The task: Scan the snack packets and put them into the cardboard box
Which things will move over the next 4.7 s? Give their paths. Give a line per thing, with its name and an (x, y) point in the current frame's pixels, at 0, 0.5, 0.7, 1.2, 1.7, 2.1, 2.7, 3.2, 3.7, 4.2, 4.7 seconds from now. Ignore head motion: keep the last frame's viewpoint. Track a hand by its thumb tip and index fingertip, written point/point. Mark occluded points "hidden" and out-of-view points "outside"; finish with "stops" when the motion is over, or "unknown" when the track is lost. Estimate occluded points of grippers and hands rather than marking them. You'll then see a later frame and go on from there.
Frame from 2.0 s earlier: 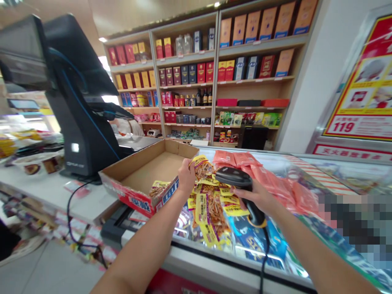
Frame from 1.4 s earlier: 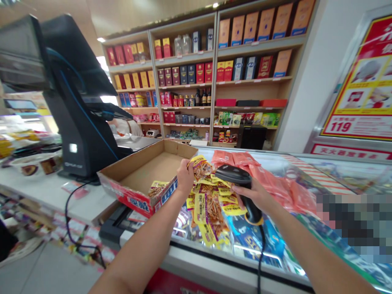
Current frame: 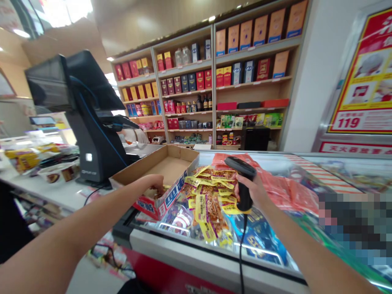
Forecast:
black handheld barcode scanner: (244, 178) (242, 178) (243, 179) (240, 181) (232, 188) (229, 190) (235, 185) (238, 182) (244, 194) (266, 219) (257, 204)
shallow red cardboard box: (158, 175) (158, 175) (158, 175) (158, 175) (158, 175) (158, 175) (158, 175) (158, 175) (145, 178) (137, 182) (137, 182)
yellow snack packet: (160, 191) (163, 184) (164, 181) (199, 153) (188, 165) (190, 167) (201, 164) (210, 170) (210, 170) hidden hidden
right hand: (234, 175)/(233, 179) (233, 176)/(232, 180) (232, 176)/(232, 181) (230, 179)/(231, 182) (224, 191)/(222, 192) (221, 194)/(221, 197) (226, 186)/(224, 189) (230, 181)/(228, 185) (233, 193)/(234, 198) (257, 210)/(256, 215) (251, 195)/(254, 203)

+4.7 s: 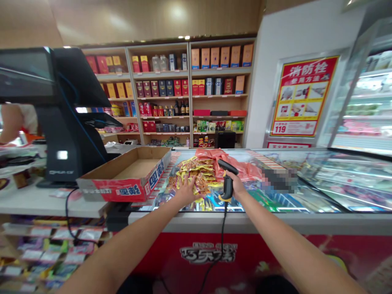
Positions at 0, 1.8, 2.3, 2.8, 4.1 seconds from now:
black handheld barcode scanner: (228, 176) (211, 165) stops
yellow snack packet: hidden hidden hidden (169, 179) (185, 157)
left hand: (204, 194)/(194, 176) (176, 171)/(173, 171) (171, 172)/(170, 172) (174, 177)/(173, 173) (177, 156)/(180, 160)
right hand: (224, 170)/(226, 176) (206, 163)/(205, 165) (207, 164)/(205, 166) stops

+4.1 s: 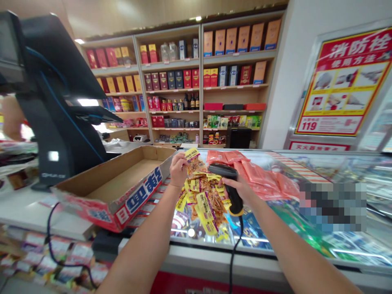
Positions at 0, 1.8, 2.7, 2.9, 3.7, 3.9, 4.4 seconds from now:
yellow snack packet: (194, 162) (136, 183) stops
yellow snack packet: hidden hidden (194, 168) (197, 168) (152, 151) (150, 159) (145, 178)

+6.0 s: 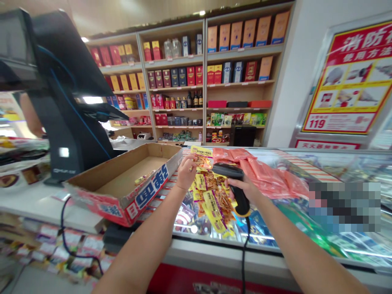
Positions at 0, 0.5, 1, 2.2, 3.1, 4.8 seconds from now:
black handheld barcode scanner: (235, 180) (212, 170) (207, 173) (218, 165) (215, 171) (183, 161)
yellow snack packet: (202, 158) (172, 146) (164, 149) (138, 186) stops
yellow snack packet: hidden hidden hidden (199, 172) (184, 169) (158, 149)
left hand: (193, 163)/(195, 168) (165, 154)/(169, 158) (160, 161)/(164, 168) (203, 175)/(196, 175) (189, 166)/(184, 169) (161, 144)/(163, 145)
right hand: (226, 180)/(227, 185) (204, 170)/(203, 172) (195, 175)/(199, 178) (210, 165)/(213, 168) (207, 174)/(208, 176) (174, 164)/(176, 166)

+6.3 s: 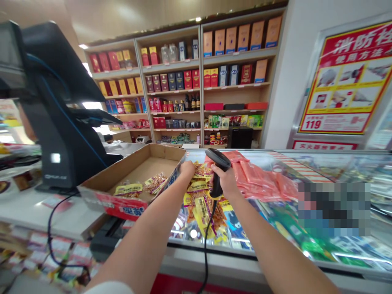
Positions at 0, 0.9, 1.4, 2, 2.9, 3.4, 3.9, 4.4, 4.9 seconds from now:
black handheld barcode scanner: (217, 167) (214, 170) (206, 179) (206, 179) (179, 167) (215, 172) stops
yellow snack packet: hidden (184, 167) (185, 167) (187, 166) (159, 164) (152, 180) stops
yellow snack packet: hidden hidden hidden hidden hidden (196, 178) (196, 176) (184, 164) (185, 165)
right hand: (210, 165)/(212, 170) (205, 171)/(207, 176) (198, 186)/(201, 185) (198, 187)/(204, 189) (171, 169)/(175, 173) (207, 172)/(210, 173) (206, 173)/(208, 176) (205, 178)/(209, 178) (206, 180)/(212, 180)

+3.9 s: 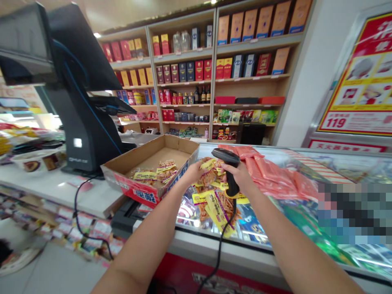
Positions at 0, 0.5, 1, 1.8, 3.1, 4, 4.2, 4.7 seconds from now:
black handheld barcode scanner: (229, 165) (231, 167) (231, 167) (189, 160) (232, 167) stops
yellow snack packet: (208, 168) (196, 155) (197, 157) hidden (158, 179) stops
yellow snack packet: hidden hidden hidden hidden (201, 175) (203, 172) (203, 171) (199, 156)
left hand: (206, 172)/(202, 171) (195, 158)/(193, 156) (193, 159)/(193, 157) (155, 149)/(139, 137) (202, 166)/(202, 162) unknown
right hand: (221, 165)/(223, 168) (220, 170)/(224, 170) (221, 171)/(226, 172) (181, 162)/(184, 165) (223, 166)/(225, 170) (223, 167)/(225, 171) (223, 166)/(225, 169) (224, 167)/(224, 167)

